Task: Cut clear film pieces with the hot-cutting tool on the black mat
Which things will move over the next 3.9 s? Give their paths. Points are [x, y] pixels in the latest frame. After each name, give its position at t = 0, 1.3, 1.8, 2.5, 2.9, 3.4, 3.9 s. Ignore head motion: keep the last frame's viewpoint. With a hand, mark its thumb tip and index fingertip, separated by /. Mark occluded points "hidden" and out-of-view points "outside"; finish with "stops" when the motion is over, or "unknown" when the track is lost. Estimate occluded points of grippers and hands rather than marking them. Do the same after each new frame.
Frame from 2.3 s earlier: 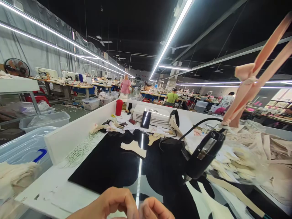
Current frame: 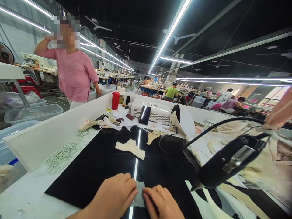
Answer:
black hot-cutting tool: [230, 161] [230, 161] [204, 162] [180, 159] [180, 157] [174, 157] [169, 157]
clear film piece: [140, 195] [149, 207] [151, 208] [149, 203] stops
left hand: [134, 188]/[132, 195] [150, 215]/[142, 206] outside/[143, 206] [145, 204]/[143, 206] [144, 204]/[144, 205] [148, 208]/[143, 206] [148, 213]/[144, 205]

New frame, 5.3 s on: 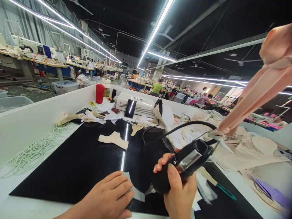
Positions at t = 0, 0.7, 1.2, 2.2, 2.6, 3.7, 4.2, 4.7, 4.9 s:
black hot-cutting tool: [182, 165] [185, 171] [182, 166] [134, 154] [136, 155] [155, 150] [151, 149] [149, 152] [147, 153]
clear film piece: [132, 190] [128, 187] [132, 189] [107, 192] [106, 192] [120, 190] [117, 190] [117, 192] [116, 193]
left hand: [132, 212]/[135, 196] [140, 216]/[138, 201] [126, 204]/[134, 194] [94, 185]/[103, 180] [94, 185]/[103, 181] [113, 200]/[126, 179] [107, 218]/[126, 178] outside/[126, 179] outside/[127, 178]
right hand: [170, 160]/[175, 153] [171, 165]/[176, 157] [166, 161]/[174, 153] [120, 155]/[130, 144] [121, 157]/[130, 146] [141, 148]/[151, 141] [137, 149]/[147, 141] [135, 152]/[144, 143] [133, 152]/[142, 144]

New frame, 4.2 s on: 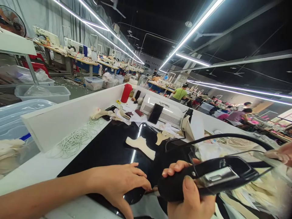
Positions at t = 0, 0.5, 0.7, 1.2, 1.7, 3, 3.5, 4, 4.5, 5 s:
black hot-cutting tool: [208, 179] [210, 185] [207, 186] [198, 190] [231, 191] [211, 190] [220, 206] [220, 208] [236, 197] [219, 196]
clear film piece: [146, 206] [146, 209] [145, 209] [140, 209] [149, 201] [139, 198] [141, 199] [140, 200] [151, 199] [150, 197]
left hand: outside/[155, 195] outside/[156, 196] outside/[156, 194] outside/[156, 192] [135, 209]/[133, 202] outside/[148, 196] outside/[149, 198] outside/[150, 196] [143, 204]/[143, 213] [142, 210]/[145, 214]
right hand: [184, 171]/[194, 163] [188, 177]/[194, 166] [184, 177]/[191, 167] [177, 181]/[183, 168] [204, 177]/[212, 169] [190, 182]/[196, 171] [199, 199]/[201, 179] [194, 197]/[199, 181] [209, 182]/[224, 180] [195, 183]/[204, 174]

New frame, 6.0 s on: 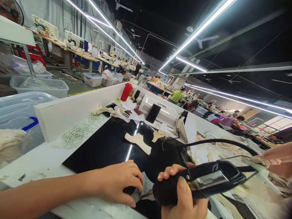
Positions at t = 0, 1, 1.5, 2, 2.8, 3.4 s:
black hot-cutting tool: [198, 182] [216, 185] [209, 183] [218, 188] [215, 165] [240, 176]
clear film piece: [145, 186] [148, 191] [147, 189] [149, 190] [143, 188] [141, 180]
left hand: [138, 212]/[142, 200] outside/[150, 202] [137, 217]/[149, 202] [136, 216]/[150, 203] [135, 179]/[137, 177] [141, 171]/[138, 170]
right hand: [179, 172]/[188, 167] [198, 171]/[210, 169] [192, 171]/[201, 170] [202, 175]/[213, 176] [210, 170]/[200, 162] [150, 171]/[146, 166]

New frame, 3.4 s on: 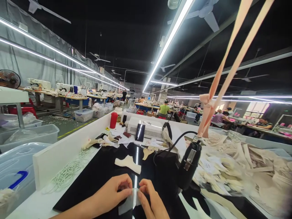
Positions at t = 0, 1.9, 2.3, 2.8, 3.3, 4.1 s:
clear film piece: [131, 201] outside outside outside outside outside
left hand: [131, 193]/[129, 193] [145, 211]/outside outside outside unknown
right hand: [140, 190]/[138, 187] outside outside outside [218, 183]/[217, 188] [230, 165]/[226, 162]

